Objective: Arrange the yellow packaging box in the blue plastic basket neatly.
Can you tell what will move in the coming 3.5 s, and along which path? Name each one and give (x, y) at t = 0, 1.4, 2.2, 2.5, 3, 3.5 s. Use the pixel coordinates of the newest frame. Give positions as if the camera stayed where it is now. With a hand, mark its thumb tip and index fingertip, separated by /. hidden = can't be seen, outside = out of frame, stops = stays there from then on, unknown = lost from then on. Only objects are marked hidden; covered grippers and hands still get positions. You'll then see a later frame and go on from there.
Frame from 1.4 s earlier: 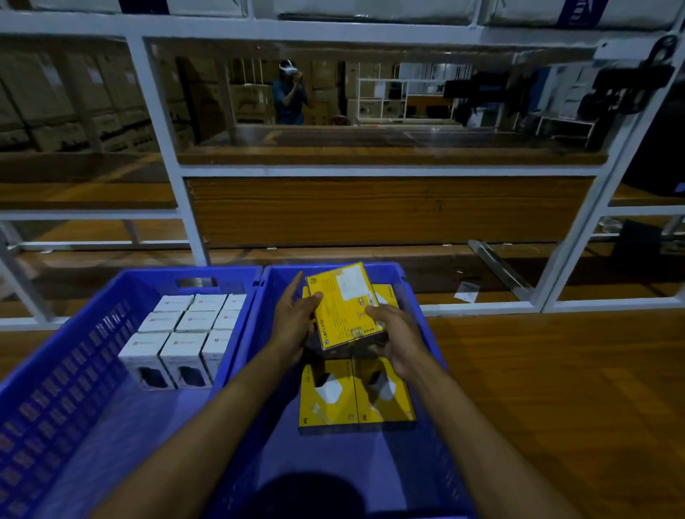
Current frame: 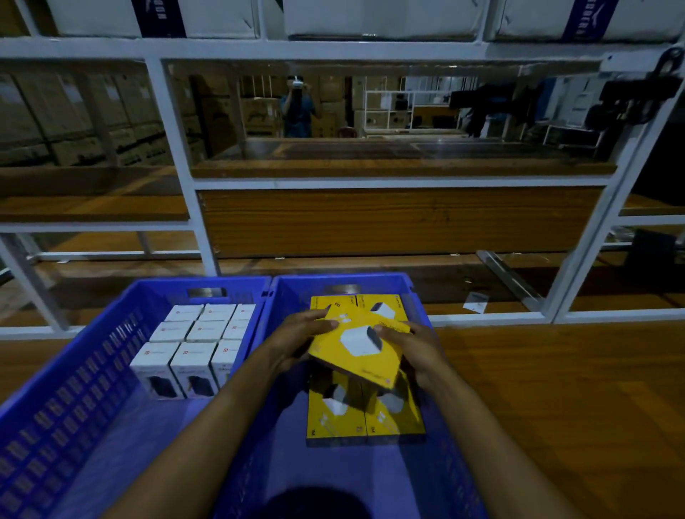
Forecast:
yellow packaging box: (360, 344) (368, 368) (385, 390) stops
left hand: (337, 326)/(338, 317) (351, 389)/(346, 394) (382, 449)/(359, 382) (373, 439)/(357, 389) (367, 437)/(350, 413) (370, 440)/(351, 415)
right hand: (369, 328)/(381, 325) (379, 386)/(384, 360) (389, 415)/(386, 386) (386, 396)/(387, 381) (392, 393)/(395, 365) (393, 395)/(393, 364)

